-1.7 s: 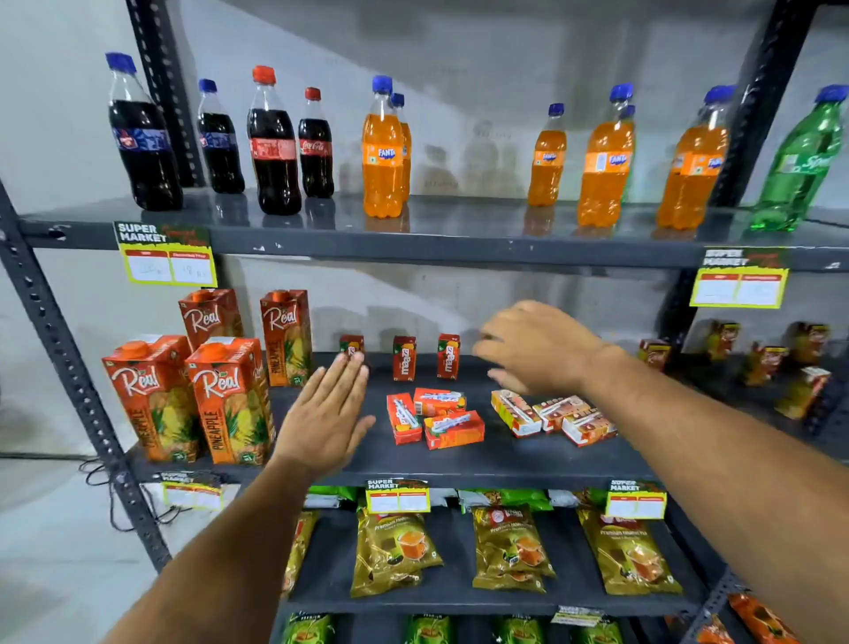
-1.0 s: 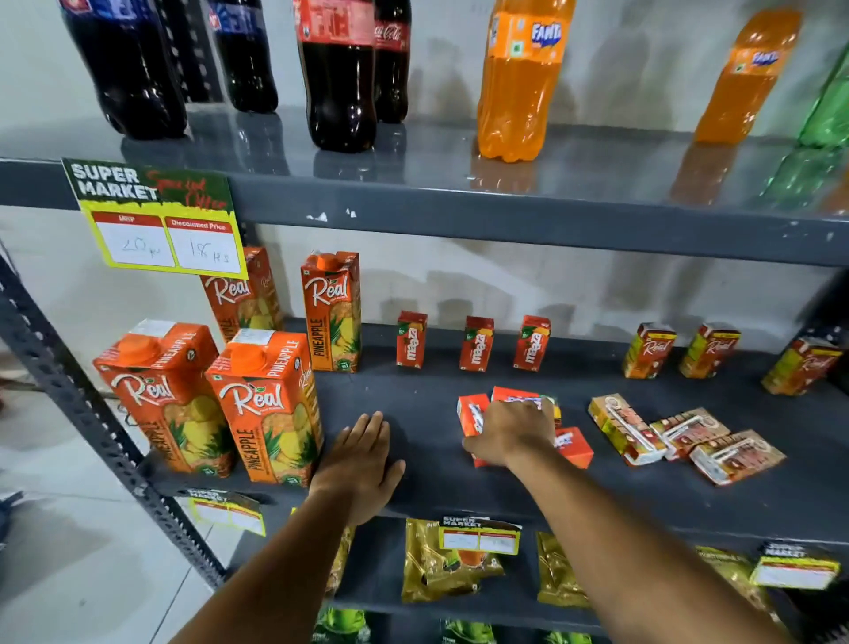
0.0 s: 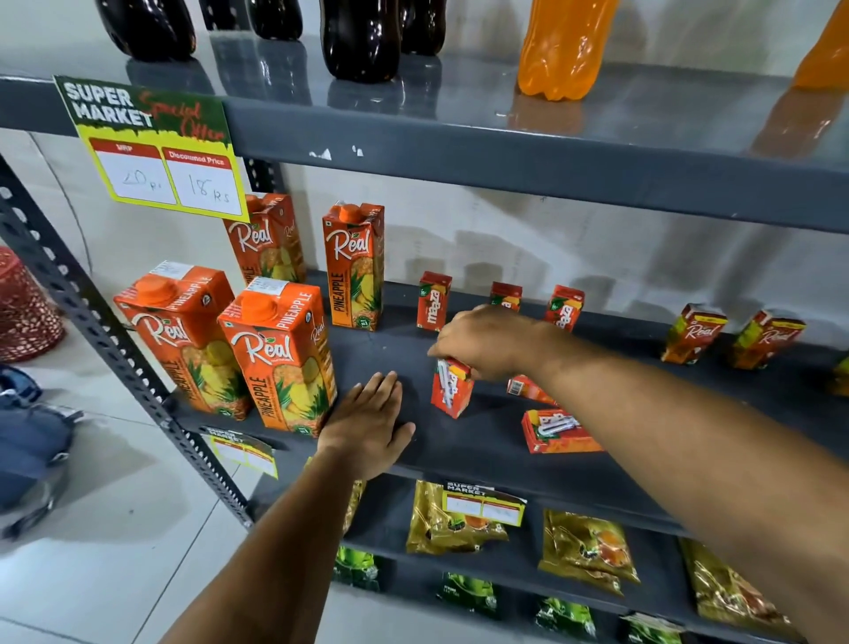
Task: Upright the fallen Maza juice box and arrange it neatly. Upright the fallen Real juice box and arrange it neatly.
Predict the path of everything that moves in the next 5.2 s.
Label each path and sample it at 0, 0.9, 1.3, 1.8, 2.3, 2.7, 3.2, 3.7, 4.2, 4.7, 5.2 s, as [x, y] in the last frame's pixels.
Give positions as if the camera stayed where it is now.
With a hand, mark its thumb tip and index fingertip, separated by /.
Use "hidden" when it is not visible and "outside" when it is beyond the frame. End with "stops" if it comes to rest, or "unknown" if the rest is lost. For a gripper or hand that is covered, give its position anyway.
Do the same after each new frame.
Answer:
small red Maaza juice box: [529, 389] [530, 381] [513, 387] [506, 382] stops
small red Maaza juice box: [561, 432] [561, 432] [561, 432] [561, 432] [561, 432] [563, 428] [565, 400] [579, 391] [578, 397] [580, 385] [580, 385]
small orange Real juice box: [657, 415] [657, 415] [657, 415] [657, 415] [657, 415] [657, 415] [657, 415] [657, 415] [657, 415] [657, 415] [674, 421]
left hand: [412, 421]/[398, 377] [412, 421]/[398, 377] [413, 421]/[399, 377] [412, 420]/[398, 377] [412, 419]/[399, 375] [412, 421]/[398, 377] [408, 421]/[394, 378] [412, 420]/[399, 375] [413, 421]/[399, 378] [419, 442]/[401, 412] [657, 483]/[614, 431]
right hand: [461, 372]/[437, 347] [541, 404]/[543, 368] [511, 376]/[512, 363] [509, 380]/[501, 344] [568, 409]/[552, 373] [594, 456]/[577, 421] [566, 419]/[582, 390] [545, 395]/[611, 380] [576, 380]/[558, 351] [683, 372]/[671, 332] [658, 432]/[691, 417]

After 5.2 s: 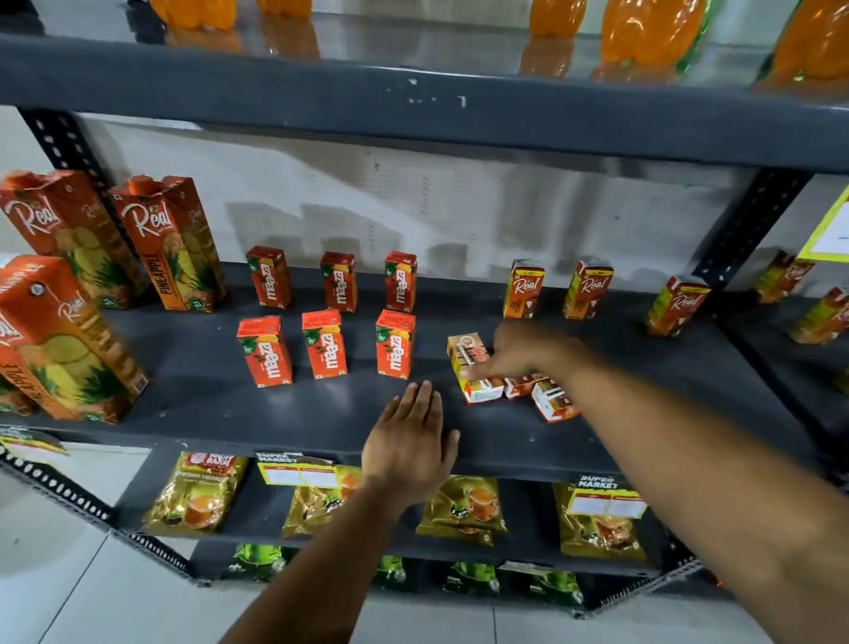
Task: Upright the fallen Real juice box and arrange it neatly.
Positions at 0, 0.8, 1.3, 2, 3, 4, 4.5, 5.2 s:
small orange Real juice box: [474, 368] [484, 341] [475, 337] stops
small orange Real juice box: [521, 385] [521, 385] [521, 385] [531, 371] [561, 338] stops
small orange Real juice box: [554, 401] [554, 401] [554, 401] [554, 401] [554, 401] [569, 407] [633, 354] [603, 379]
right hand: [463, 380]/[503, 364] [483, 323]/[468, 316] [455, 324]/[490, 294] [560, 376]/[529, 349] [532, 328]/[578, 309] [592, 423]/[562, 371] [598, 365]/[653, 353] [649, 349]/[597, 327]

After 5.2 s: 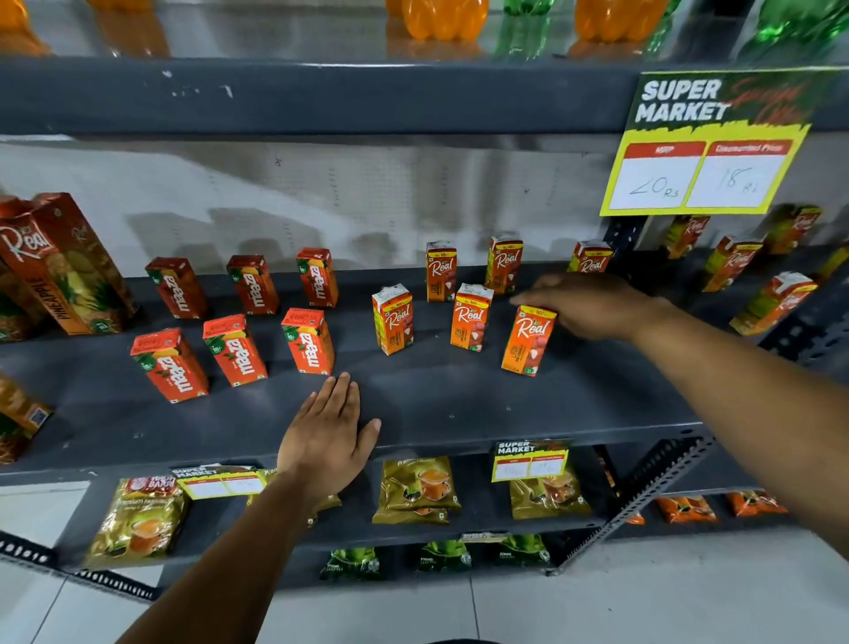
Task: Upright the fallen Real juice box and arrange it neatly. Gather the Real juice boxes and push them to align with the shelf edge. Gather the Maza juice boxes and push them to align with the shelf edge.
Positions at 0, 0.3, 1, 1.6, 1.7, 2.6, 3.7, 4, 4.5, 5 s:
small red Maaza juice box: [170, 365] [170, 365] [170, 365] [170, 365] [170, 365] [170, 365] [170, 365] [183, 355] [218, 345] [197, 392]
small red Maaza juice box: [235, 351] [235, 351] [235, 351] [235, 351] [235, 351] [235, 351] [235, 351] [235, 351] [246, 337] [228, 391]
small red Maaza juice box: [308, 341] [308, 341] [308, 341] [308, 341] [308, 341] [308, 341] [308, 341] [323, 328] [287, 328] [277, 386]
small orange Real juice box: [393, 320] [393, 320] [439, 299] [510, 342] [539, 355] [558, 369] [570, 377] stops
small orange Real juice box: [470, 317] [470, 317] [470, 317] [553, 340] [586, 353] [620, 368] [623, 364] hidden hidden hidden
small orange Real juice box: [528, 340] [538, 329] [527, 313] [590, 337] [624, 348] [667, 363] [665, 360] hidden hidden hidden
left hand: [384, 414]/[358, 373] [393, 411]/[364, 369] [455, 331]/[447, 300] [536, 377]/[524, 337] [562, 387]/[549, 348] [592, 405]/[562, 365] [210, 428]/[132, 412] [219, 380]/[187, 347] [239, 366]/[225, 329] [215, 426]/[215, 382]
right hand: [567, 306]/[518, 291] [569, 328]/[537, 267] [514, 340]/[520, 314] [565, 386]/[563, 338] [589, 396]/[587, 352] [614, 406]/[607, 365] [430, 444]/[423, 400] [308, 364]/[317, 322] [276, 374]/[267, 339] [257, 433]/[264, 381]

